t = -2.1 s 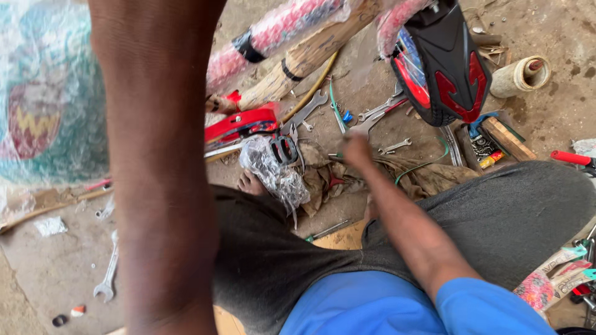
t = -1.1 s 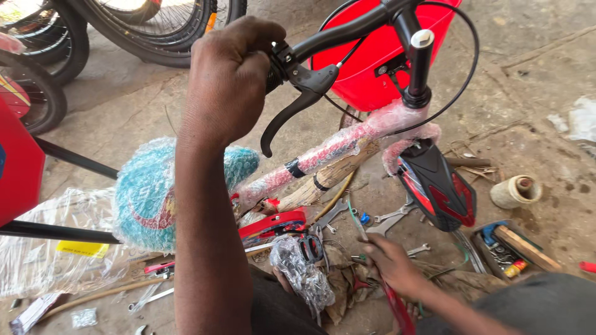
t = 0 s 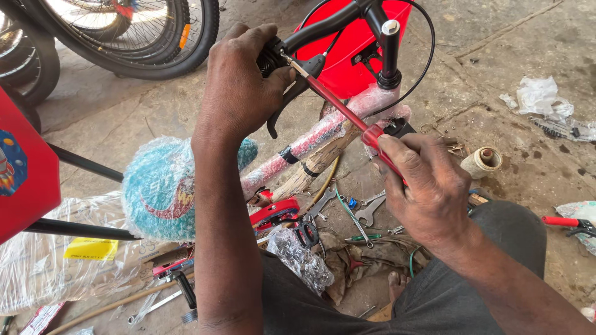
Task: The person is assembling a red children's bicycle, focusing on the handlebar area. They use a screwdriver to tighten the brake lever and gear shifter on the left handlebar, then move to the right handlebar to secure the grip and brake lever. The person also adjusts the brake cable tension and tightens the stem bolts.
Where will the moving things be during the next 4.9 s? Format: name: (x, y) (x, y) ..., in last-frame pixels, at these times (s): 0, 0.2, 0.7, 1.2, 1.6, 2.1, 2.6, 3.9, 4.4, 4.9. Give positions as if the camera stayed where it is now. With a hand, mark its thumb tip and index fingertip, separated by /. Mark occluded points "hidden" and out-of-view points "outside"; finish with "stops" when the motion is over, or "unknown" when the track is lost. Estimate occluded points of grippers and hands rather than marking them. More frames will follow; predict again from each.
long red screwdriver: (361, 126) (361, 126) (360, 123) (365, 115) (359, 119) (355, 122) (360, 118) (358, 124) (352, 131) (374, 160)
left hand: (287, 75)/(271, 28) (290, 75)/(271, 29) (292, 70)/(272, 28) (290, 68)/(272, 30) (291, 69)/(274, 39) (261, 62)/(267, 35) (265, 60)/(269, 37) (262, 60)/(268, 36) (260, 67)/(265, 34) (299, 77)/(268, 42)
right hand: (383, 165)/(387, 140) (386, 162)/(382, 142) (378, 150)/(390, 131) (399, 136)/(403, 118) (378, 146)/(384, 126) (374, 153)/(379, 133) (383, 142)/(379, 125) (384, 138)/(380, 109) (391, 144)/(360, 124) (392, 177)/(375, 155)

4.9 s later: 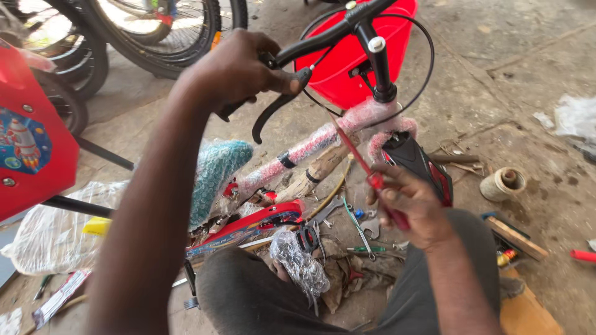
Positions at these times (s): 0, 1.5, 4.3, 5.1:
red children's bicycle: (324, 138) (321, 136) (322, 141) (312, 131)
long red screwdriver: (369, 173) (331, 187) hidden hidden
left hand: (297, 89)/(273, 55) (299, 26)/(296, 69) (125, 86)/(122, 67) (202, 67)/(210, 69)
right hand: (384, 191)/(371, 168) (329, 214)/(329, 184) (335, 235)/(333, 229) (329, 227)/(333, 219)

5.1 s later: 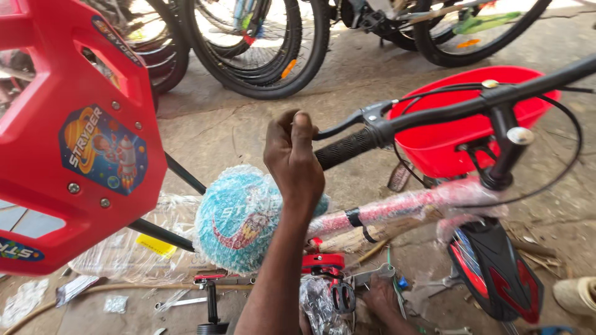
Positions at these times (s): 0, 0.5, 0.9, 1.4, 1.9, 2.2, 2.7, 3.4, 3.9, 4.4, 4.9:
red children's bicycle: (400, 205) (403, 208) (394, 210) (385, 213) (392, 211) (394, 210) (409, 206) (407, 204) (400, 209) (390, 211) (408, 206)
small steel spanner: hidden (397, 292) (398, 158) (386, 155) (394, 154) (395, 145) (379, 158) (352, 177) (396, 143) (396, 146) (368, 166)
left hand: (302, 115)/(304, 114) (400, 100)/(392, 88) (422, 112)/(402, 115) (416, 123)/(400, 120) (415, 112)/(399, 115) (416, 114)/(397, 116) (416, 115)/(398, 114) (415, 117)/(395, 124) (418, 118)/(402, 124) (420, 118)/(401, 123) (412, 117)/(397, 119)
right hand: (366, 286)/(371, 278) (400, 304)/(392, 300) (403, 170)/(399, 160) (382, 157)/(373, 153) (397, 162)/(396, 152) (406, 149)/(404, 141) (381, 160)/(369, 158) (357, 177)/(352, 170) (403, 142)/(401, 135) (398, 146)/(394, 146) (378, 151)/(370, 146)

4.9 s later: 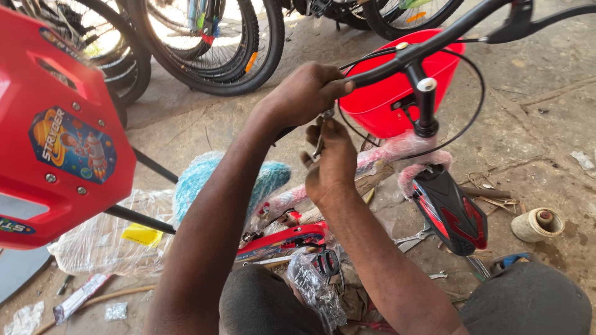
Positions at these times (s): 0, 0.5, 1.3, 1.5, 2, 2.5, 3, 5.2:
red children's bicycle: (361, 166) (355, 168) (358, 163) (353, 165) (349, 164) (364, 165) (389, 152) hidden
small steel spanner: (322, 136) (313, 190) (353, 224) (387, 198) (385, 202) (357, 247) (351, 249) (365, 264)
left hand: (350, 85)/(341, 91) (332, 110)/(324, 76) (326, 115)/(286, 109) (307, 123)/(275, 109) (290, 116)/(272, 103) (394, 75)/(368, 25) (497, 32)/outside unknown
right hand: (328, 121)/(322, 118) (310, 198)/(305, 198) (354, 227)/(349, 219) (397, 206)/(393, 197) (387, 220)/(382, 212) (364, 263)/(355, 256) (363, 269)/(348, 257) (369, 303)/(368, 302)

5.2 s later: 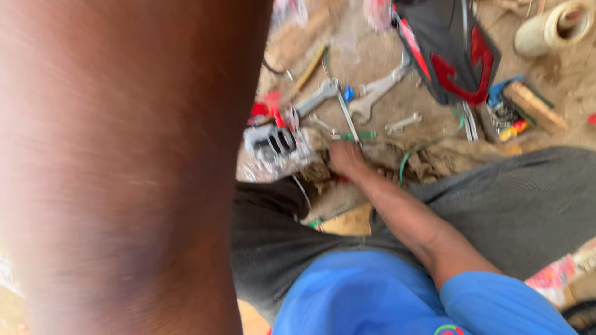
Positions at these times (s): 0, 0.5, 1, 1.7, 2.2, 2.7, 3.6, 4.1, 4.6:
right hand: (333, 153)/(333, 151) (333, 150)/(336, 145) (349, 174)/(344, 178) unknown

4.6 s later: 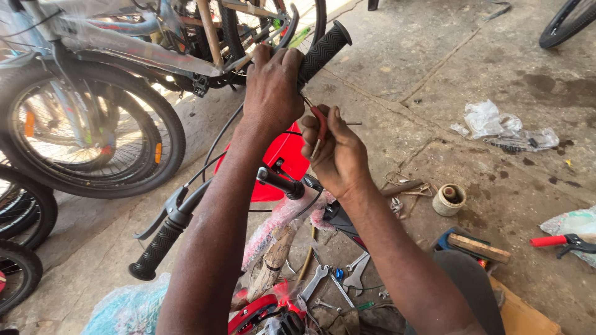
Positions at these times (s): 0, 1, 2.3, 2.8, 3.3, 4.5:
red Y-shaped three-way wrench: (323, 122) (327, 117) (331, 118) (330, 121) (338, 117) (344, 118)
left hand: (288, 89)/(298, 63) (292, 86)/(301, 58) (293, 86)/(301, 58) (297, 83)/(304, 57) (297, 87)/(307, 51) unknown
right hand: (337, 115)/(318, 118) (323, 121)/(317, 105) (339, 126)/(330, 130) (333, 118)/(328, 121) (350, 124)/(345, 113) (350, 135)/(345, 124)

